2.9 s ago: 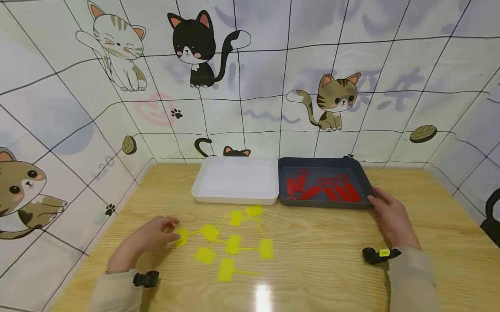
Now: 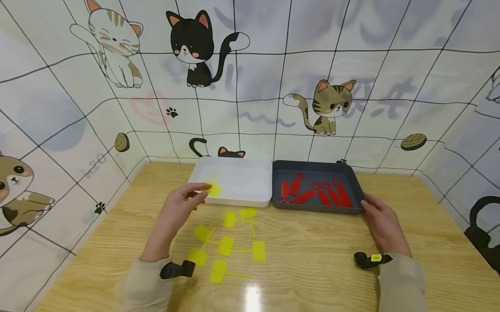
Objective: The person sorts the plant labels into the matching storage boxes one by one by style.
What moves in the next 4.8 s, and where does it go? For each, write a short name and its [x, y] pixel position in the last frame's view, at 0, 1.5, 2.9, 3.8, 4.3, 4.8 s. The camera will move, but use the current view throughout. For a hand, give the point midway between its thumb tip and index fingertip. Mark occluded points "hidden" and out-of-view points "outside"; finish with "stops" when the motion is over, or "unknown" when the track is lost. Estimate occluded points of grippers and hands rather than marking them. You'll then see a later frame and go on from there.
yellow T-shaped plant label: [214, 188] [260, 193] [260, 195] stops
left hand: [212, 190] [261, 194] [263, 203] [264, 204] [262, 199] [253, 192]

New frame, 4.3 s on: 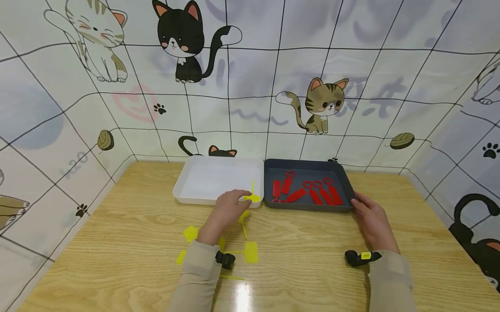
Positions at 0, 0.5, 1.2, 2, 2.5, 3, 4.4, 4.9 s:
left hand: [255, 199] [245, 192] [244, 211] [231, 231] [216, 234] [199, 232] [197, 238] [202, 238]

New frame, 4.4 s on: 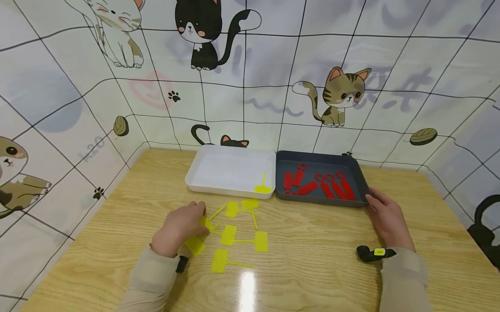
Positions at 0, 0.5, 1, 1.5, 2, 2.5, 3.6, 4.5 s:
yellow T-shaped plant label: [207, 224] [211, 225] [214, 219] [220, 204] [218, 183] [224, 179] [248, 177] [250, 181]
left hand: [209, 226] [214, 226] [216, 215] [216, 201] [216, 191] [224, 184] [246, 174] [252, 188]

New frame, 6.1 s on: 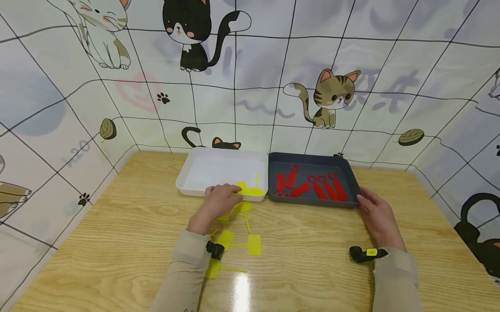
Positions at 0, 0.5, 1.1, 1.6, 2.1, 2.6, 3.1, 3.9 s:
left hand: [245, 194] [234, 181] [230, 197] [226, 205] [229, 212] [228, 214] [228, 215] [230, 206]

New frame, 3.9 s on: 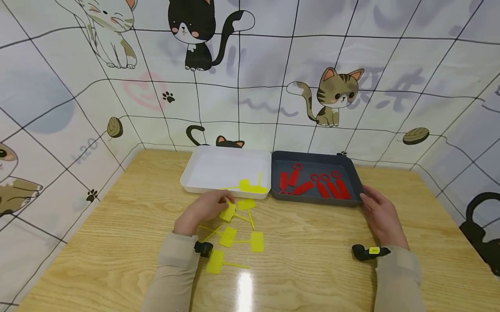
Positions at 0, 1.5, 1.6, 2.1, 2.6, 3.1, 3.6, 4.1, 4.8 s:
yellow T-shaped plant label: [229, 211] [225, 187] [226, 185] [225, 181] [223, 174] [228, 174] [229, 178] stops
left hand: [233, 204] [228, 184] [229, 182] [229, 182] [229, 180] [234, 183] [237, 187] stops

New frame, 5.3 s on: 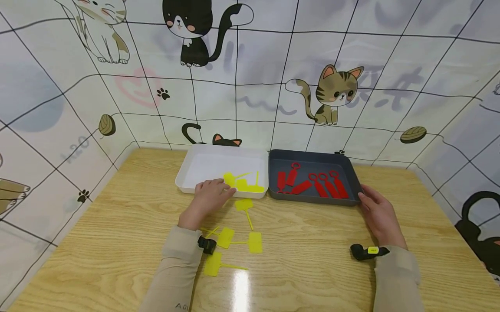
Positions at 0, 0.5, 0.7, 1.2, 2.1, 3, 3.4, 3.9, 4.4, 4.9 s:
yellow T-shaped plant label: [225, 237] [225, 237] [225, 237] [225, 237] [225, 237] [225, 237] [225, 237] [224, 237] [226, 222] [224, 218]
left hand: [236, 190] [237, 189] [237, 186] [238, 177] [240, 180] [207, 227] [204, 230] stops

